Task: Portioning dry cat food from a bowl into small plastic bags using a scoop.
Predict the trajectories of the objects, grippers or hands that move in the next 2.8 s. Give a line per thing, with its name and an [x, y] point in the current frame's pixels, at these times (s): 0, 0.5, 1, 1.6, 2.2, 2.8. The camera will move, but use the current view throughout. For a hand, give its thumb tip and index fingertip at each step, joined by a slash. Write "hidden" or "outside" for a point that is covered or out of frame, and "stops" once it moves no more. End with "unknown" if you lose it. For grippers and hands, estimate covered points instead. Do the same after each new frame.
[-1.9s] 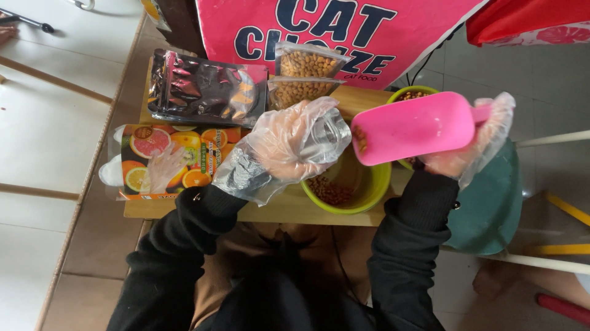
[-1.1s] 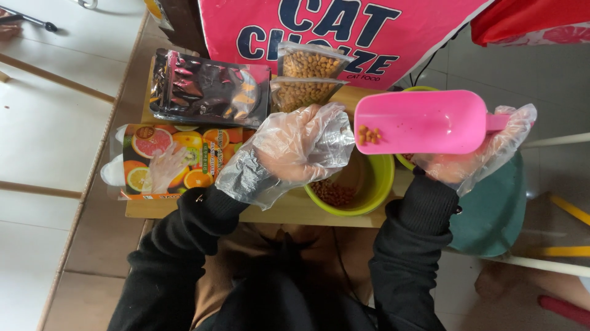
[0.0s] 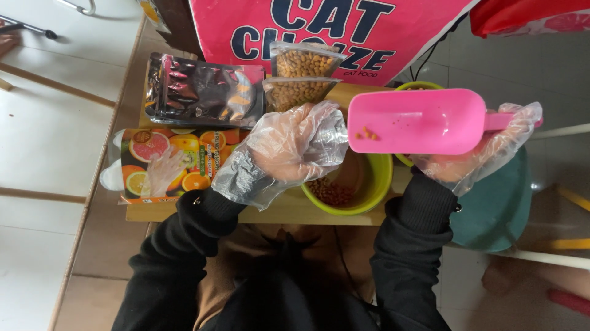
pink plastic scoop: [422, 121] [426, 121] [429, 137] [434, 110] [370, 130] [371, 134]
small open silver foil pouch: [323, 141] [325, 139] [325, 142] [320, 136] [317, 136] [310, 130]
left hand: [328, 167]/[331, 101] [327, 167]/[332, 100] [328, 167]/[332, 102] [324, 159]/[322, 94] [328, 157]/[324, 95] [321, 157]/[318, 95]
right hand: [467, 124]/[530, 117] [430, 152]/[536, 133] [536, 140]/[578, 149] [542, 81]/[563, 86] [410, 90]/[396, 94] [420, 83]/[403, 93]

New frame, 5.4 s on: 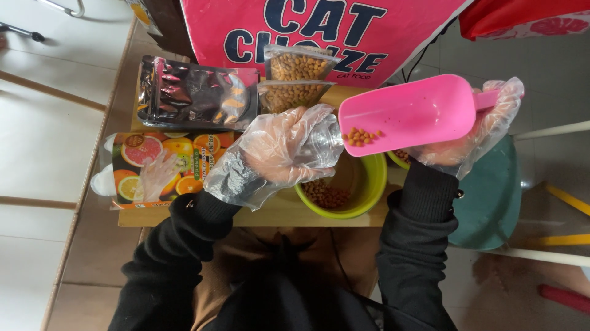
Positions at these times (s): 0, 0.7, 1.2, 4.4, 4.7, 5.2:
pink plastic scoop: [412, 114] [412, 113] [415, 112] [370, 152] [373, 150] [352, 149]
right hand: [487, 118]/[513, 94] [491, 122]/[518, 101] [470, 122]/[518, 102] [439, 118]/[417, 133] [420, 97]/[410, 106] [386, 83]/[377, 105]

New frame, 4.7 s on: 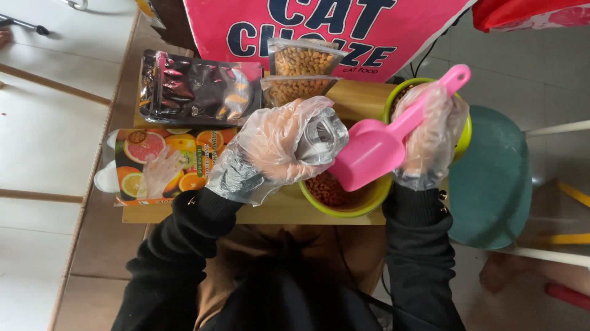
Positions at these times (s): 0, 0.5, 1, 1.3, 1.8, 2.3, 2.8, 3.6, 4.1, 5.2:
pink plastic scoop: [380, 147] [358, 145] [366, 145] [382, 144] [425, 119] [424, 113] [423, 116] [430, 121] [432, 123] [360, 149]
left hand: [328, 177]/[329, 107] [327, 176]/[327, 107] [326, 176]/[327, 109] [327, 175]/[326, 105] [325, 166]/[326, 98] [327, 165]/[329, 99] [326, 164]/[329, 101] [325, 165]/[328, 100] [327, 164]/[327, 98] [326, 160]/[324, 93]
right hand: [431, 92]/[420, 102] [395, 77]/[385, 100] [397, 81]/[397, 92] [434, 80]/[430, 89] [512, 130]/[508, 112] [503, 121]/[513, 91] [502, 134]/[537, 114] [501, 125]/[541, 127] [520, 140]/[561, 120] [403, 78]/[393, 81]

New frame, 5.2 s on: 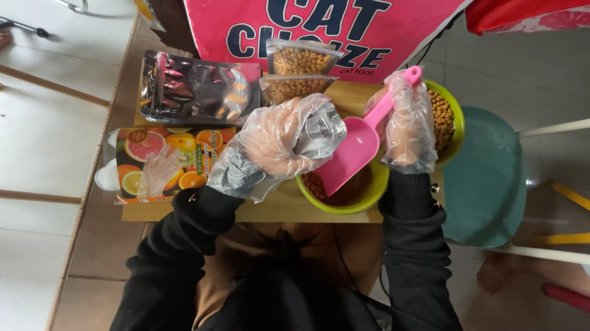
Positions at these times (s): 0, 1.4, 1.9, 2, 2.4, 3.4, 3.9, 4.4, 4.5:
pink plastic scoop: [357, 145] [424, 116] [417, 114] [417, 112] [418, 114] [424, 119] [427, 119] [428, 116] [430, 114]
right hand: [398, 76]/[388, 79] [512, 117]/[517, 91] [493, 126]/[512, 98] [495, 126]/[508, 96] [461, 121]/[519, 122] [505, 139]/[544, 116] [513, 137]/[549, 114] [503, 122]/[549, 111] [485, 105]/[548, 118]

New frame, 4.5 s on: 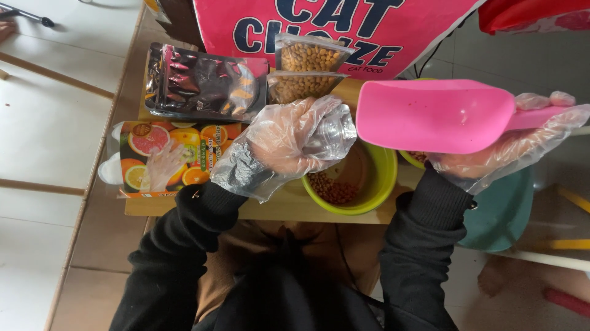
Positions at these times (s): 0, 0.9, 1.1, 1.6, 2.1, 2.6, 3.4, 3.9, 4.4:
pink plastic scoop: [442, 116] [371, 134] [367, 139] [363, 147] [368, 152] [400, 138] [430, 112] stops
right hand: [499, 108]/[567, 124] [416, 85]/[410, 96] [405, 85]/[390, 103] [390, 82]/[384, 111] [402, 84]/[399, 95] [456, 70]/[455, 87] [495, 116]/[529, 98] [442, 109]/[529, 107] [442, 107]/[537, 117]

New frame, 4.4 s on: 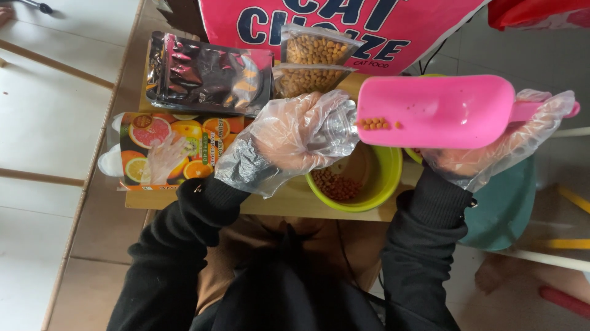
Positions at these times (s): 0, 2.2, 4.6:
pink plastic scoop: [442, 111] [459, 117] [439, 107]
right hand: [453, 106]/[553, 117] [529, 147]/[538, 106] [535, 94]/[525, 100]

